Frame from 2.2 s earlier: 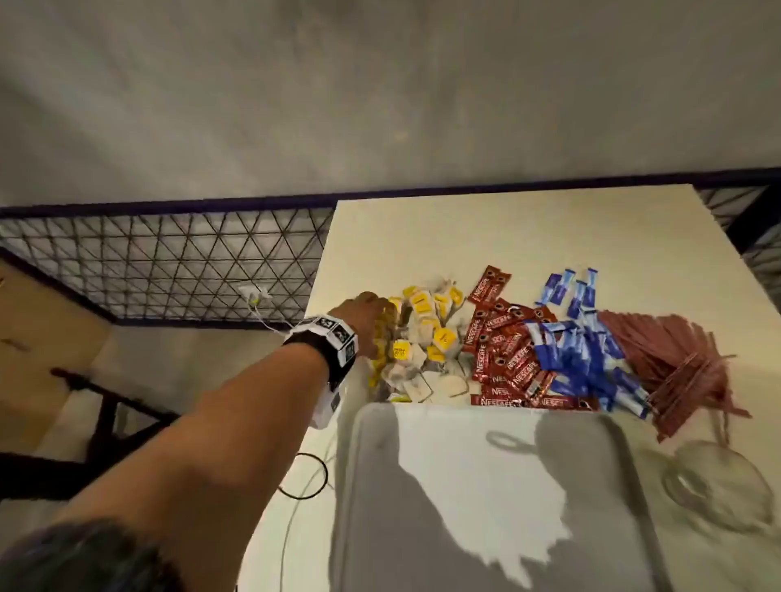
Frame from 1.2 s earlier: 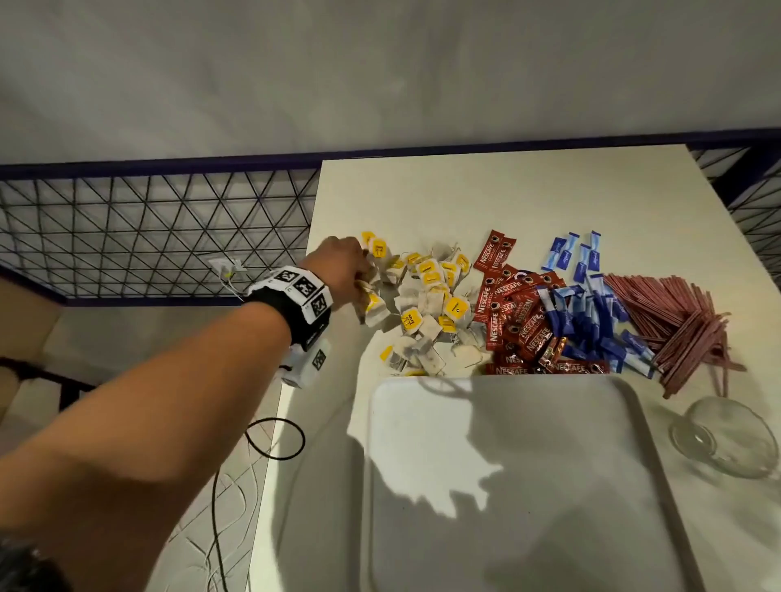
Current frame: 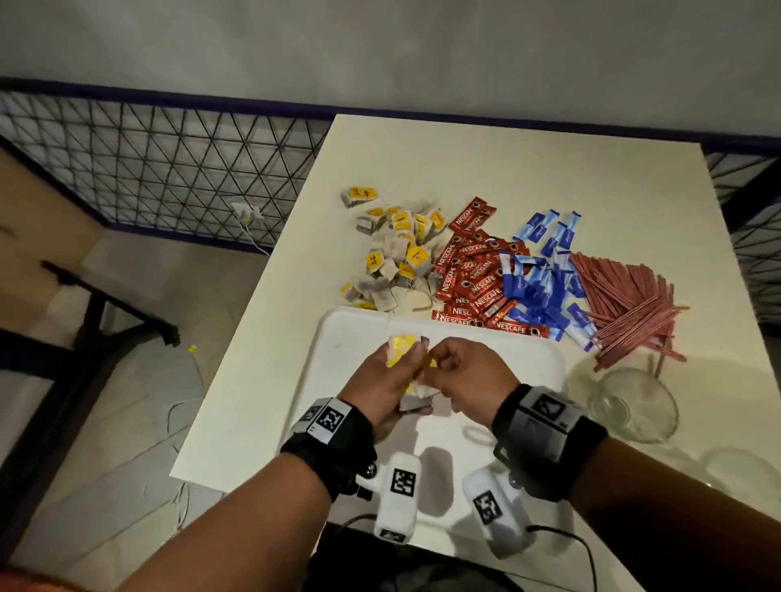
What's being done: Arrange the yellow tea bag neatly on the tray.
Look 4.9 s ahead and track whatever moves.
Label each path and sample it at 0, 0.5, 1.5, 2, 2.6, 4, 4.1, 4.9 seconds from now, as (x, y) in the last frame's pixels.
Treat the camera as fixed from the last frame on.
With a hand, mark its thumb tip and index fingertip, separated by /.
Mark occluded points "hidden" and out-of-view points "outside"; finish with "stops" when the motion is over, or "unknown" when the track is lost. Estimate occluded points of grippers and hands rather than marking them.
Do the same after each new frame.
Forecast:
bunch of yellow-tagged tea bags: (406, 361) (342, 334) (274, 317) (286, 345) (294, 349) (290, 330) (294, 329) (310, 339)
yellow-tagged tea bag: hidden hidden (363, 339) (329, 311) (337, 311) (310, 298) stops
left hand: (428, 342)/(431, 343) (369, 344)/(365, 323) (301, 326)/(300, 320) (304, 360)/(295, 356) (312, 362)/(299, 361) (271, 271)/(313, 300) (273, 270)/(316, 299) (315, 351)/(328, 332)
right hand: (415, 373)/(427, 368) (390, 333)/(391, 335) (372, 335)/(372, 334) (337, 310)/(337, 308) (341, 307)/(348, 310) (295, 333)/(295, 314) (301, 331)/(300, 315) (333, 327)/(328, 326)

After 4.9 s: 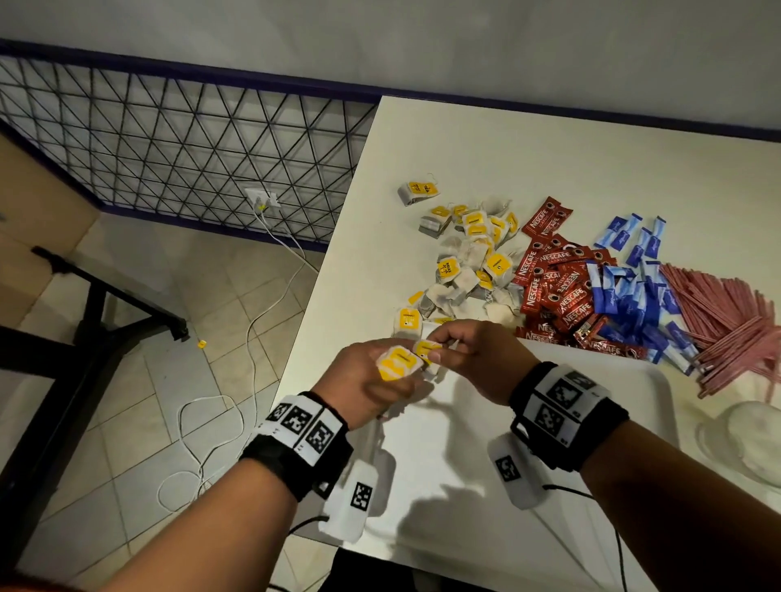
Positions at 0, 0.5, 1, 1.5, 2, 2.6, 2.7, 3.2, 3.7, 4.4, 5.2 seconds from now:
bunch of yellow-tagged tea bags: (398, 364) (413, 360) (378, 360) (374, 365) (375, 364) (399, 350) (407, 352) (422, 364) (377, 343) (408, 364) (443, 353)
yellow-tagged tea bag: (427, 352) (437, 346) (435, 325) (433, 327) (433, 327) (433, 324) stops
yellow-tagged tea bag: hidden hidden hidden hidden hidden hidden hidden (427, 360) (444, 339) (462, 337) (457, 327)
left hand: (404, 378)/(418, 356) (425, 371)/(430, 359) (398, 373)/(400, 364) (395, 375)/(394, 366) (398, 374)/(397, 365) (368, 300)/(423, 321) (371, 301)/(428, 319) (402, 303)/(439, 325) (412, 325)/(412, 334) (443, 379)/(430, 366) (448, 363)/(442, 345)
right hand: (427, 351)/(427, 353) (432, 342)/(429, 341) (436, 319)/(436, 313) (433, 323)/(431, 312) (431, 324)/(432, 313) (406, 364)/(404, 337) (412, 365)/(407, 336) (432, 357)/(423, 348) (442, 339)/(447, 334) (467, 327)/(467, 327) (464, 320)/(468, 318)

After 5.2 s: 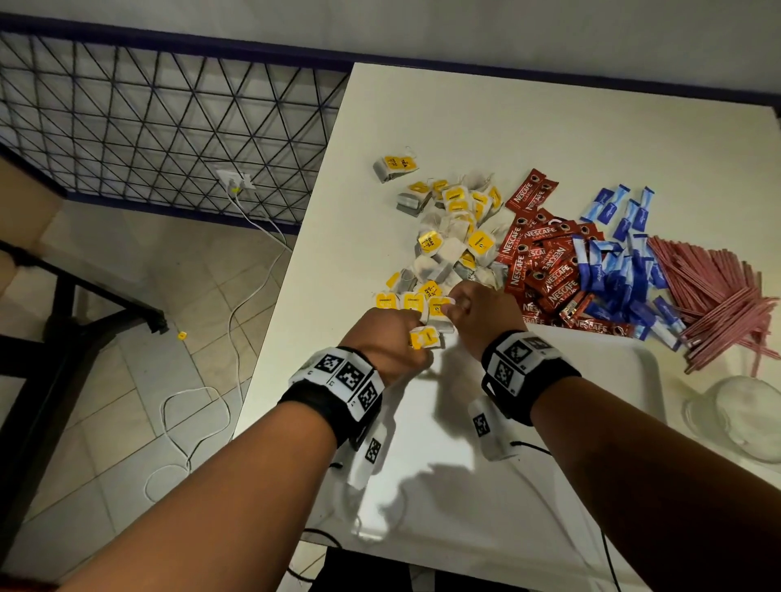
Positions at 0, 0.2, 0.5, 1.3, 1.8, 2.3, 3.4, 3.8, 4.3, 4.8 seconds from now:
bunch of yellow-tagged tea bags: (423, 338) (424, 341) (421, 337) (362, 353) (349, 347) (343, 338) (387, 340) (370, 333) (381, 327) (378, 342)
yellow-tagged tea bag: hidden hidden hidden (365, 351) (378, 343) (383, 327) (382, 319) stops
yellow-tagged tea bag: hidden hidden hidden hidden hidden hidden hidden hidden (391, 337) (410, 347)
left hand: (429, 349)/(423, 330) (429, 352)/(422, 339) (430, 348)/(425, 331) (343, 298)/(374, 320) (374, 361)/(365, 361) (366, 349)/(356, 349) (392, 344)/(389, 330) (332, 278)/(390, 308) (348, 283)/(406, 307) (410, 356)/(401, 350)
right hand: (446, 303)/(451, 301) (442, 304)/(448, 302) (439, 304)/(454, 297) (366, 350)/(363, 342) (381, 342)/(378, 334) (388, 313)/(391, 311) (412, 328)/(404, 324) (375, 333)/(372, 311) (389, 342)/(390, 330) (408, 333)/(408, 335)

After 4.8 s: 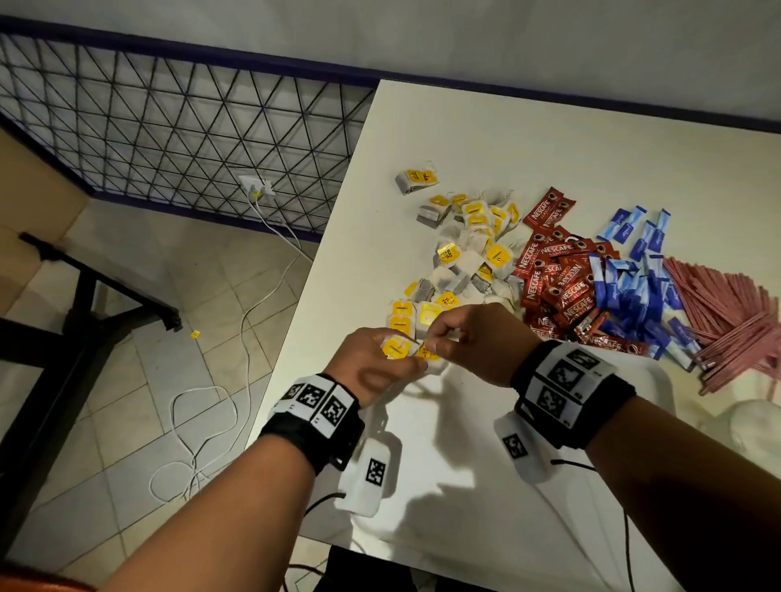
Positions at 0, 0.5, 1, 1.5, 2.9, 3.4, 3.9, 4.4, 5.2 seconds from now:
bunch of yellow-tagged tea bags: (397, 348) (377, 345) (370, 342) (393, 349) (429, 337) (431, 353) (381, 329) (378, 325) (431, 350)
yellow-tagged tea bag: (428, 354) (430, 336) (427, 338) (429, 329) hidden (432, 325) stops
yellow-tagged tea bag: hidden hidden hidden hidden (432, 331) (443, 342) (459, 340) (456, 334) (456, 329)
left hand: (427, 363)/(418, 357) (413, 361)/(403, 350) (407, 354)/(396, 346) (418, 358)/(413, 352) (391, 281)/(452, 309) (416, 279)/(461, 309) (400, 302)/(409, 324) (397, 301)/(405, 323) (432, 353)/(433, 352)
right hand: (427, 341)/(426, 343) (428, 325)/(431, 326) (422, 327)/(425, 330) (433, 310)/(435, 307) (429, 351)/(422, 315) (441, 360)/(444, 339) (457, 334)/(457, 329) (457, 330)/(464, 325) (453, 342)/(452, 320)

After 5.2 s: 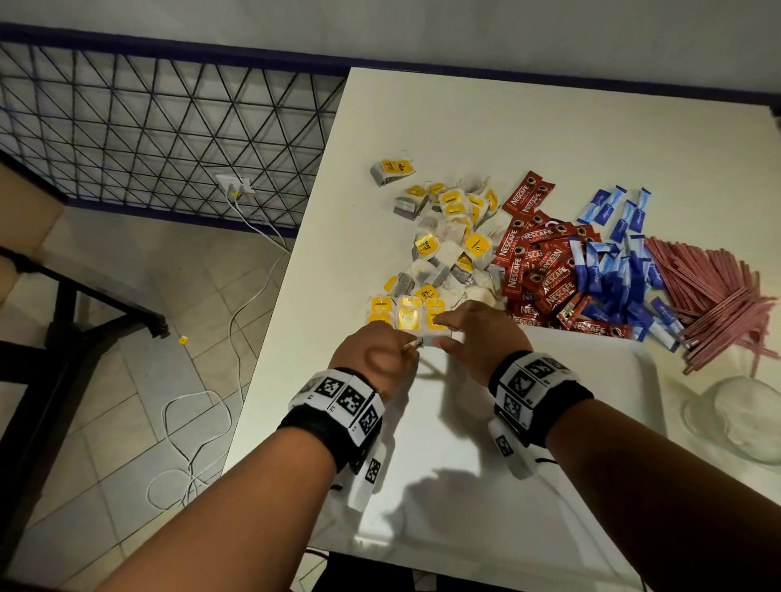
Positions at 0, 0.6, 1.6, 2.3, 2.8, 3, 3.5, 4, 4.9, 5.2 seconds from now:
bunch of yellow-tagged tea bags: (412, 345) (396, 343) (404, 362) (382, 364) (384, 360) (385, 364) (402, 353) (401, 355) (391, 353) (393, 351)
yellow-tagged tea bag: hidden (392, 332) (433, 357) (437, 339) (436, 340) hidden hidden hidden (431, 330) (431, 330)
yellow-tagged tea bag: hidden hidden hidden hidden hidden (382, 358) (401, 344) (397, 337) (392, 339) (401, 342)
left hand: (413, 348)/(415, 347) (351, 300)/(426, 317) (440, 370)/(423, 364) (424, 375)/(408, 365) (421, 357)/(413, 362) (352, 313)/(413, 336) (351, 303)/(416, 322) (369, 296)/(420, 318) (346, 293)/(406, 318) (367, 294)/(410, 319)
right hand: (434, 336)/(433, 313) (408, 338)/(402, 315) (440, 352)/(442, 350) (439, 329)/(440, 325) (443, 321)/(449, 314) (412, 328)/(414, 321) (403, 357)/(392, 332) (406, 347)/(401, 344) (393, 343)/(396, 332) (403, 338)/(408, 341)

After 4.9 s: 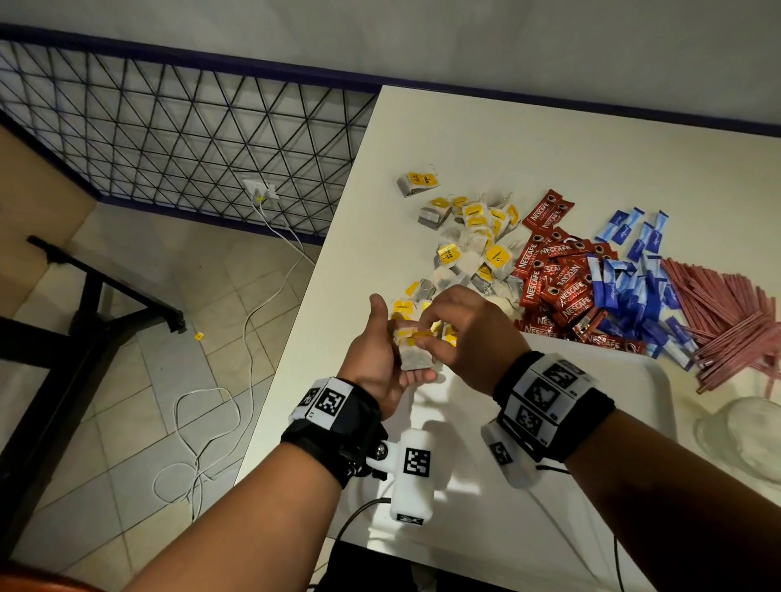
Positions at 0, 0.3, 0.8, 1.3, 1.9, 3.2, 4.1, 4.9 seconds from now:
bunch of yellow-tagged tea bags: (412, 353) (415, 351) (404, 355) (410, 348) hidden (368, 354) (387, 359) hidden
yellow-tagged tea bag: (415, 339) (426, 341) (432, 348) (429, 335) stops
left hand: (374, 293)/(428, 321) (395, 294)/(432, 321) (431, 361)/(426, 356) (418, 350)/(413, 348) (433, 350)/(430, 350) (403, 356)/(387, 367) (403, 359)/(403, 343) (407, 349)/(409, 338)
right hand: (417, 342)/(420, 332) (428, 338)/(433, 339) (433, 342)/(434, 338) (429, 331)/(433, 326) (453, 354)/(449, 349) (398, 334)/(397, 332) (411, 320)/(420, 315) (456, 360)/(449, 361)

